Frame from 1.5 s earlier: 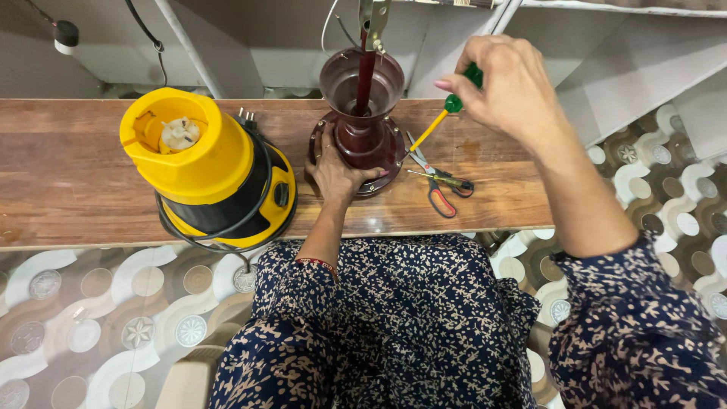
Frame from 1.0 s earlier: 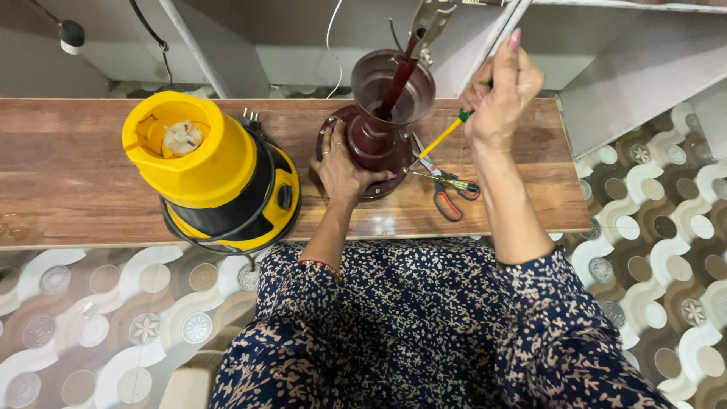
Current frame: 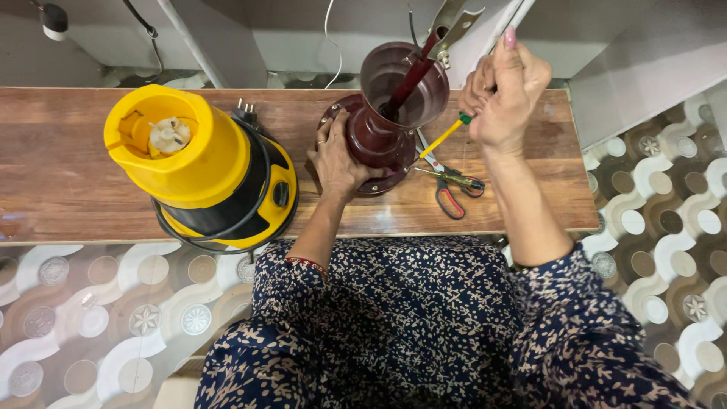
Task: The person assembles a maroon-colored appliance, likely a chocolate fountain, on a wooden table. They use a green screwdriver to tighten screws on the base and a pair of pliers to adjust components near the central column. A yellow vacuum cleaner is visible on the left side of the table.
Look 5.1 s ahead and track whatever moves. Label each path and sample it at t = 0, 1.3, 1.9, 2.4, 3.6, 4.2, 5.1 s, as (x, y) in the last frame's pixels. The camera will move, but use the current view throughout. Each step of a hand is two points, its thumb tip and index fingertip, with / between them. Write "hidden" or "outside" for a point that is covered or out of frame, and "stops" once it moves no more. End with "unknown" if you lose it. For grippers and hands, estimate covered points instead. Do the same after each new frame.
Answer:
green-handled screwdriver with yellow shaft: (460, 123) (453, 111) (460, 122) (458, 127) (507, 104) (488, 113) (481, 118)
left hand: (390, 176)/(345, 113) (381, 177)/(340, 106) (387, 176)/(349, 109) (385, 176)/(347, 111) (391, 159)/(351, 90) (394, 174)/(348, 104) (394, 173)/(347, 104)
right hand: (514, 35)/(499, 82) (492, 37)/(474, 59) (542, 39)/(501, 83) (537, 50)/(499, 94) (642, 28)/(576, 78) (599, 27)/(544, 83) (583, 31)/(532, 88)

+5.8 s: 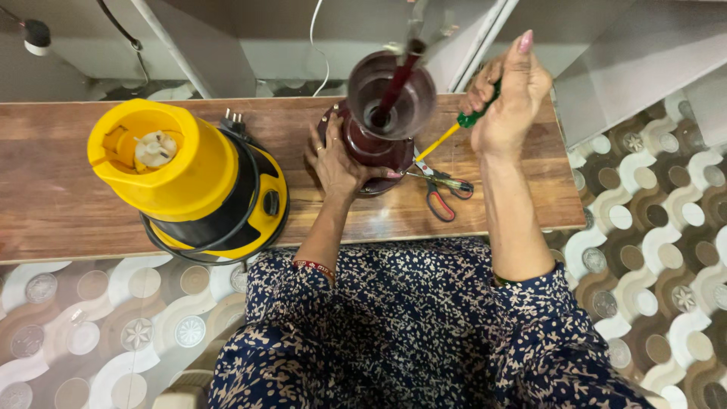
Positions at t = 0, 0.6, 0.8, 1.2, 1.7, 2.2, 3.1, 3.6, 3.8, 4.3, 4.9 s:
maroon fan motor with rod and canopy: (376, 123) (383, 124) (378, 124) (382, 124) (378, 119) (371, 113) (374, 112) (367, 112) (363, 111) (368, 112) (370, 114)
green-handled screwdriver with yellow shaft: (459, 124) (448, 138) (457, 136) (452, 137) (455, 133) (462, 117) (471, 123) (478, 127) (481, 122) (469, 123) (463, 120)
left hand: (395, 180)/(339, 117) (387, 175)/(341, 108) (384, 175)/(345, 110) (386, 177)/(343, 106) (382, 174)/(339, 102) (390, 159)/(332, 103) (396, 160)/(328, 116) (385, 164)/(327, 109) (381, 167)/(325, 110) (385, 171)/(329, 109) (387, 173)/(331, 111)
right hand: (535, 41)/(499, 81) (500, 75)/(484, 121) (517, 72)/(497, 114) (496, 73)/(484, 114) (499, 74)/(489, 112) (542, 53)/(513, 70) (505, 63)/(504, 92) (571, 64)/(519, 100) (578, 57)/(525, 94) (547, 57)/(506, 89) (533, 51)/(497, 85)

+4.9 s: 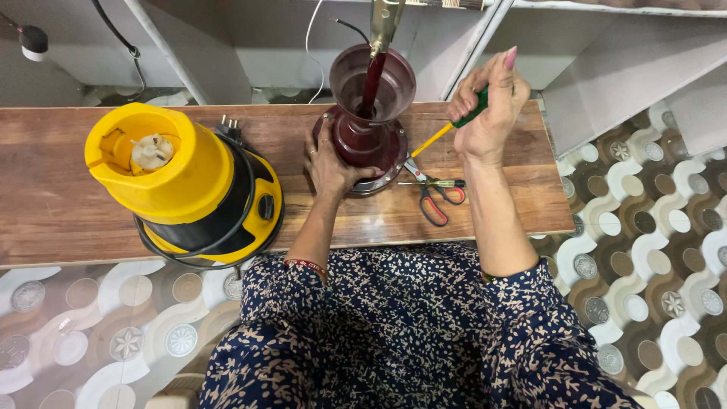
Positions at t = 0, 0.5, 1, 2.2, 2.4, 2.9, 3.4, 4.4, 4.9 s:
green-handled screwdriver with yellow shaft: (452, 124) (451, 117) (446, 132) (441, 112) (444, 117) (444, 115) (432, 118) (437, 105) (436, 105)
right hand: (516, 58)/(484, 90) (517, 31)/(498, 67) (525, 69)/(486, 100) (456, 102)/(452, 83) (440, 90)/(474, 63) (439, 86)/(482, 76) (457, 109)/(446, 89) (464, 35)/(469, 53) (464, 29)/(465, 50)

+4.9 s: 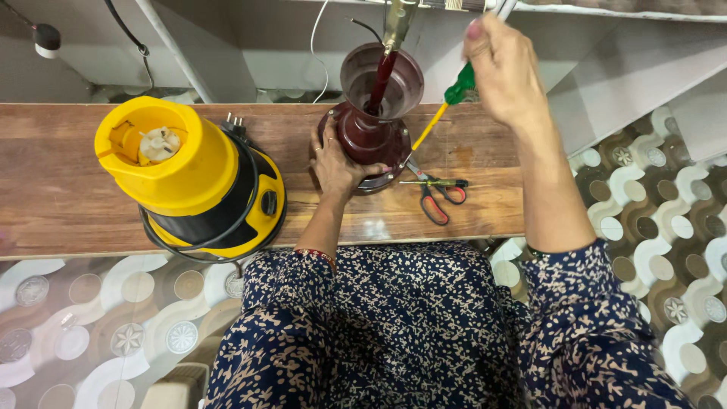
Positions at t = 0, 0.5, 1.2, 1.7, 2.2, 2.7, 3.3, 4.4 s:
green-handled screwdriver with yellow shaft: (446, 103) (455, 109) (451, 104) (447, 122) (446, 123) (436, 127) (441, 154) (430, 135)
right hand: (476, 29)/(475, 50) (471, 99)/(473, 83) (447, 93)/(469, 47) (478, 103)/(466, 91) (466, 107)/(465, 94) (489, 50)/(463, 93) (513, 99)/(483, 137) (424, 116)/(461, 94)

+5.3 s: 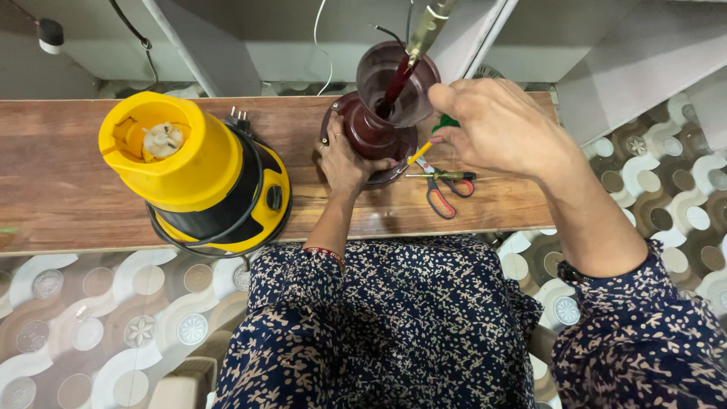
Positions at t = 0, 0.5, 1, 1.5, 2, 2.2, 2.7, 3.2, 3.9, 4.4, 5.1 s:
green-handled screwdriver with yellow shaft: (437, 135) (447, 125) (441, 126) (446, 126) (448, 127) (443, 126) (446, 125) (452, 122) stops
right hand: (441, 137)/(454, 112) (441, 101)/(489, 89) (462, 125)/(454, 93) (451, 120)/(461, 99) (449, 104)/(468, 89) (459, 126)/(455, 104) (454, 110)/(470, 99) (456, 99)/(478, 87) (453, 100)/(472, 85) (445, 103)/(482, 76) (444, 109)/(477, 66)

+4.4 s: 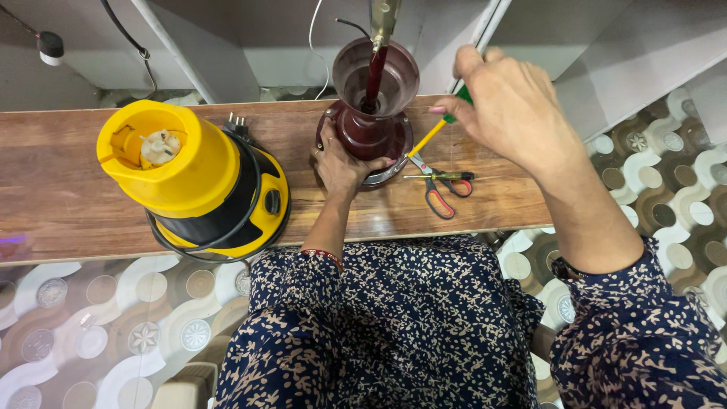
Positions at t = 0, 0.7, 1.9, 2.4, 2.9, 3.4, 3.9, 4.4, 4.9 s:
maroon fan motor with rod and canopy: (368, 114) (368, 113) (365, 105) (369, 106) (364, 108) (366, 111) (367, 112) (377, 117) (382, 120)
green-handled screwdriver with yellow shaft: (444, 120) (444, 119) (450, 112) (477, 100) (458, 101) (455, 103) (451, 105) (440, 113) (453, 134)
left hand: (389, 164)/(323, 118) (388, 165)/(323, 117) (347, 153)/(323, 116) (378, 165)/(332, 113) (388, 166)/(329, 114) (387, 170)/(327, 114) (386, 171)/(330, 115) (394, 165)/(340, 107) (392, 169)/(340, 111)
right hand: (437, 104)/(472, 77) (436, 110)/(467, 67) (469, 91)/(478, 63) (497, 75)/(514, 49) (473, 75)/(490, 49) (473, 79)/(485, 54) (469, 83)/(481, 57) (485, 34)/(458, 81) (521, 81)/(494, 121)

